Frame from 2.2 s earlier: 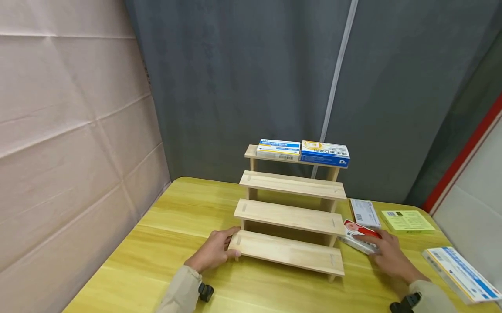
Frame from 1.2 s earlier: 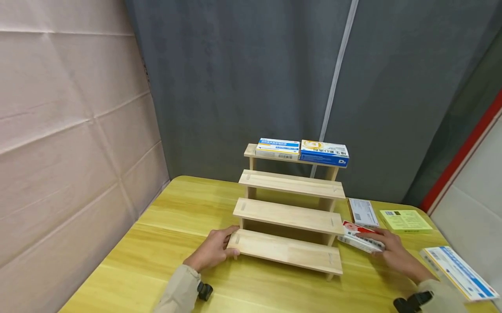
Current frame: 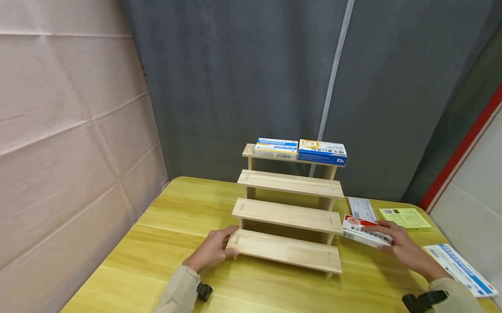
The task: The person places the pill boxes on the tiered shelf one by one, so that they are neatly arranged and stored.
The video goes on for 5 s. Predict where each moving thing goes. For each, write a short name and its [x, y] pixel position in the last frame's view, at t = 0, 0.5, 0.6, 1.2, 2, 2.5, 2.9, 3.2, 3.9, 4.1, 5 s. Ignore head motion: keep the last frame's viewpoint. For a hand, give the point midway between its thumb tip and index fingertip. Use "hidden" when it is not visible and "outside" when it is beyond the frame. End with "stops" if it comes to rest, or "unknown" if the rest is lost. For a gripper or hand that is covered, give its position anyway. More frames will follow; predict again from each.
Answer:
red and white pill box: [366, 231] [369, 226] [369, 225] [371, 223] [370, 221] [365, 223] [361, 222] [356, 223] [344, 223] [341, 219] [326, 212]
right hand: [373, 240] [374, 236] [375, 235] [378, 233] [377, 233] [371, 234] [366, 233] [362, 234] [349, 234] [346, 231] [331, 223]

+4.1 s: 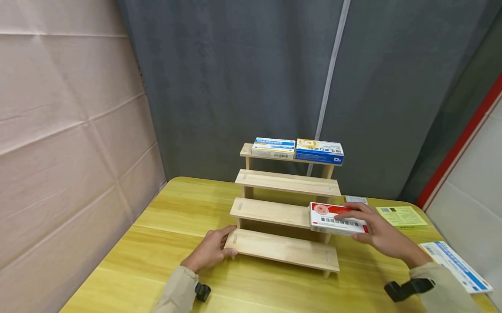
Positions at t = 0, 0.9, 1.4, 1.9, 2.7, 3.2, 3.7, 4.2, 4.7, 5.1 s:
red and white pill box: [338, 218] [323, 211] [311, 202] [299, 191] [278, 180] [270, 179] stops
right hand: [343, 230] [328, 222] [316, 213] [304, 200] [283, 188] [274, 185] [269, 184] [270, 183] [301, 196] [340, 199]

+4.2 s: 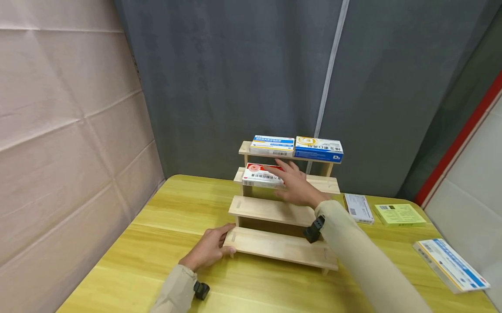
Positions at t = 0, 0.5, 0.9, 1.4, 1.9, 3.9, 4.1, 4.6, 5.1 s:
white pill box with blue and yellow stripes: [452, 265] [452, 265] [452, 265] [452, 265] [452, 265] [423, 256] [420, 252] [407, 249] [401, 244]
right hand: [269, 182] [300, 194] [340, 197] [392, 214] [422, 245] [428, 266] [424, 258] [410, 248] [404, 243]

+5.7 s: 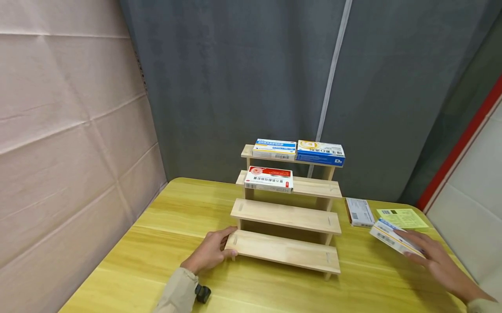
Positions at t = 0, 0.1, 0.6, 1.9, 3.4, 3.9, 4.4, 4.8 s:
white pill box with blue and yellow stripes: [396, 238] [395, 237] [389, 229] [363, 199] [322, 185] stops
right hand: [400, 242] [399, 241] [395, 232] [364, 206] [325, 187] [324, 186] [338, 190] [362, 198]

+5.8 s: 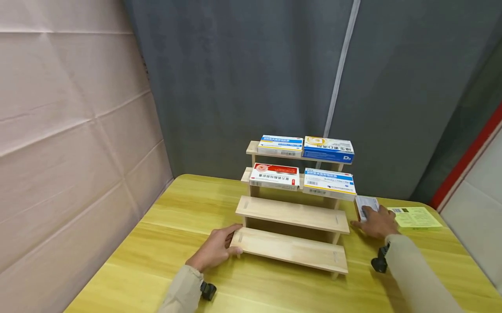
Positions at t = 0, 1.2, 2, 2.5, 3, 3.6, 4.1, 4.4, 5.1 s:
white pill box with dark red sides: [367, 207] [362, 215] [373, 215] [375, 217] [380, 217] [373, 225] [368, 228] [359, 228] [341, 225]
right hand: [361, 216] [363, 222] [374, 221] [376, 223] [381, 224] [372, 233] [363, 234] [356, 235] [342, 233]

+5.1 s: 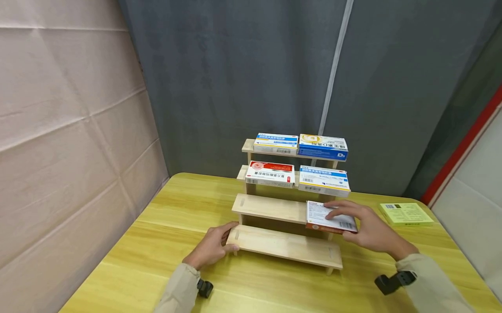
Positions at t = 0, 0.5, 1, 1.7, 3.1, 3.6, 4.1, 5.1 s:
white pill box with dark red sides: [331, 217] [319, 215] [307, 212] [287, 210] [262, 204] stops
right hand: [337, 229] [324, 227] [311, 224] [291, 221] [265, 214] [272, 217] [328, 226] [383, 208]

